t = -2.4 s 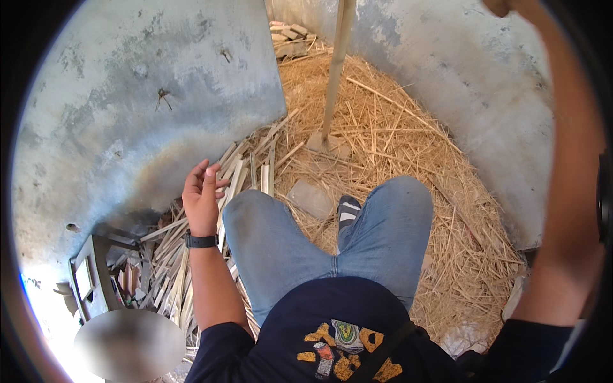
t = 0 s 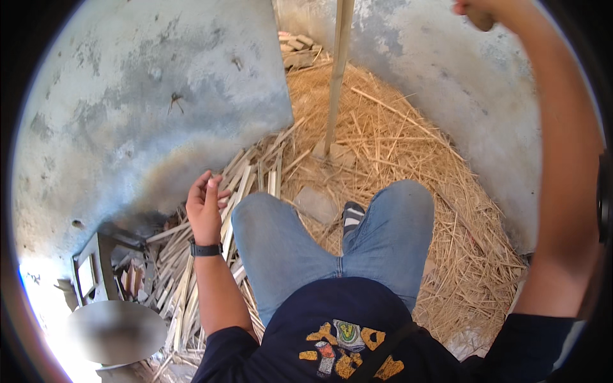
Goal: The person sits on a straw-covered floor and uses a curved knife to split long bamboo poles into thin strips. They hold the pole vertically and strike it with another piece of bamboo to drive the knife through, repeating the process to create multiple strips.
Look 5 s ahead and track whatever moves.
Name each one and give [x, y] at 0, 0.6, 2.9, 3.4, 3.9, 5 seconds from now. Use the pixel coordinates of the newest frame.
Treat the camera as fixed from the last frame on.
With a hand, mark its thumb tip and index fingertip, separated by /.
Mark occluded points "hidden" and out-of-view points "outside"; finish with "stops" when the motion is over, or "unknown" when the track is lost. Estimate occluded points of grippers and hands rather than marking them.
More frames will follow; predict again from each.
curved knife with wooden handle: [480, 17] outside hidden hidden hidden hidden
partly split bamboo pole: [339, 63] [337, 34] hidden [311, 75] hidden hidden
left hand: [210, 180]/[210, 173] [271, 129]/[262, 119] [192, 174]/[194, 167] [191, 184]/[191, 176] [196, 185]/[196, 178] [186, 194]/[187, 186]

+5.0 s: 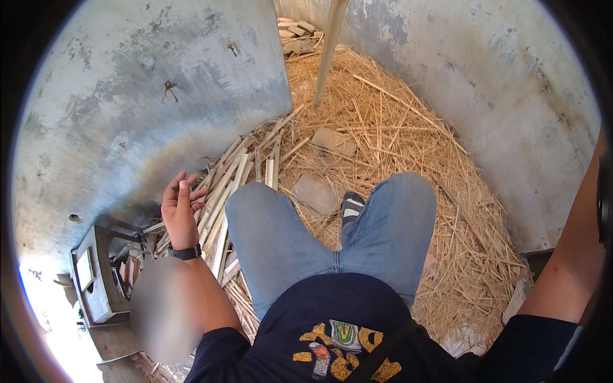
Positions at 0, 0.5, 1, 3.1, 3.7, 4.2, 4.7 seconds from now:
curved knife with wooden handle: hidden [438, 0] [470, 15] hidden outside outside outside
partly split bamboo pole: hidden [321, 48] [342, 54] hidden [353, 27] [360, 8] [356, 18]
left hand: [182, 181]/[184, 172] [173, 188]/[176, 179] [176, 190]/[178, 181] [180, 191]/[183, 179] [187, 124]/[186, 110] unknown

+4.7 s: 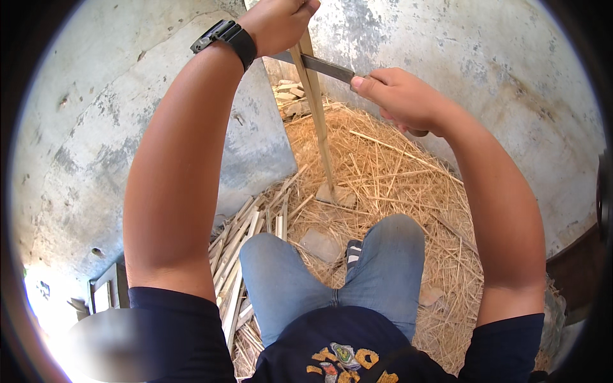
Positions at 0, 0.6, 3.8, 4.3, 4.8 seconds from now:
curved knife with wooden handle: [337, 73] [296, 99] hidden hidden [128, 168]
partly split bamboo pole: [314, 98] [311, 104] hidden hidden [198, 142]
thick flat bamboo slat: hidden hidden [208, 283] [208, 283] [203, 267]
left hand: [315, 0]/outside [298, 84]/[308, 104] unknown
right hand: [354, 86]/[370, 102] [315, 112]/[313, 101] [248, 253]/[246, 251] [233, 252]/[222, 248] [242, 249]/[241, 248]

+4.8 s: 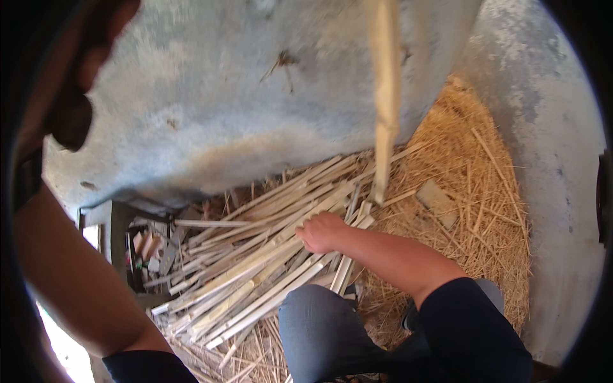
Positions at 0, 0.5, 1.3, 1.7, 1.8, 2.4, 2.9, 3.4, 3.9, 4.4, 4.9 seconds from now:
partly split bamboo pole: [386, 77] [534, 69] [554, 129] [556, 137] [558, 126] [550, 146] [572, 148] [585, 173] [590, 191] [587, 189] [578, 179]
thick flat bamboo slat: [244, 265] [529, 325] [529, 329] [504, 318] [504, 318] [479, 264] [499, 279] hidden hidden hidden hidden
right hand: [307, 241]/[303, 234] [538, 267]/[545, 251] [510, 349]/[519, 338] [480, 327]/[474, 326] [465, 325]/[461, 323] [421, 319]/[424, 316] [450, 304]/[443, 300] [535, 331]/[537, 324] unknown

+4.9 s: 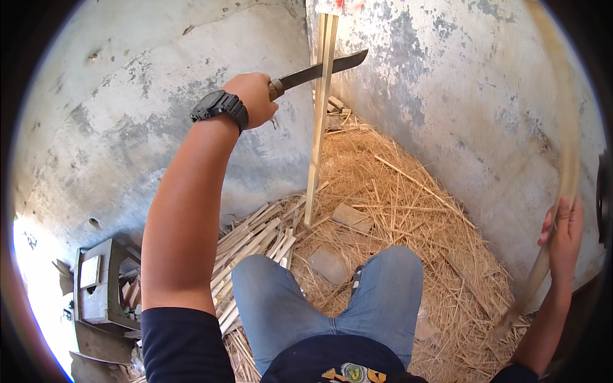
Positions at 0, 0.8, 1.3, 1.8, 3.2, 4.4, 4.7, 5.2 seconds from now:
curved knife with wooden handle: [301, 78] [242, 109] [311, 85] [332, 68] [347, 84] [346, 93] [345, 103] [336, 109]
partly split bamboo pole: [320, 120] [347, 135] [366, 144] [357, 117] [369, 121] [362, 123] [362, 126] [353, 129]
thick flat bamboo slat: [569, 144] [551, 175] [541, 182] [487, 147] [492, 154] [565, 165] [540, 143] [556, 158]
left hand: [274, 105]/[264, 95] [303, 82]/[287, 75] [326, 96]/[309, 90] [306, 97]/[292, 90] [318, 110]/[307, 98] [316, 121]/[307, 112] [315, 127]/[307, 120] [310, 134]/[303, 126]
right hand: [557, 200]/[545, 211] [552, 223]/[544, 221] [543, 232]/[535, 232] [531, 228]/[529, 234] [541, 228]/[535, 229] [548, 209]/[541, 209] [549, 200]/[543, 204] [552, 193]/[544, 201]

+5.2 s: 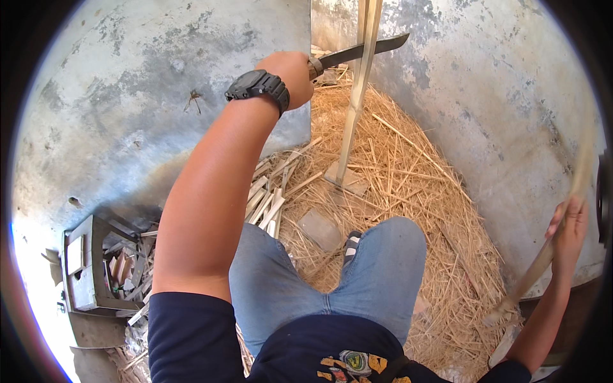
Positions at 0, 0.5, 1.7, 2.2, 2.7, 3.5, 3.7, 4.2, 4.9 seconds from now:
curved knife with wooden handle: [342, 56] [351, 67] [338, 81] [351, 85] [348, 84] [356, 78] [357, 77] [351, 76] [358, 79]
partly split bamboo pole: [360, 81] [368, 89] [356, 92] [366, 97] [364, 93] [372, 85] [372, 85] [368, 84] [371, 90]
thick flat bamboo slat: [582, 163] [585, 175] [455, 138] [460, 139] [454, 138] [450, 142] [450, 142] [443, 138] [490, 123]
left hand: [308, 84]/[300, 74] [315, 91]/[308, 83] [312, 103]/[305, 97] [316, 104]/[317, 100] [324, 105]/[315, 99] [337, 101]/[319, 96] [339, 101]/[320, 96] [336, 100]/[317, 95] [340, 100]/[324, 94]
right hand: [570, 196]/[561, 201] [570, 198]/[560, 201] [502, 215]/[501, 223] [499, 217]/[496, 220] [489, 218]/[485, 220] [478, 222]/[473, 215] [478, 220]/[471, 211] [475, 213]/[472, 199] [508, 197]/[500, 198]

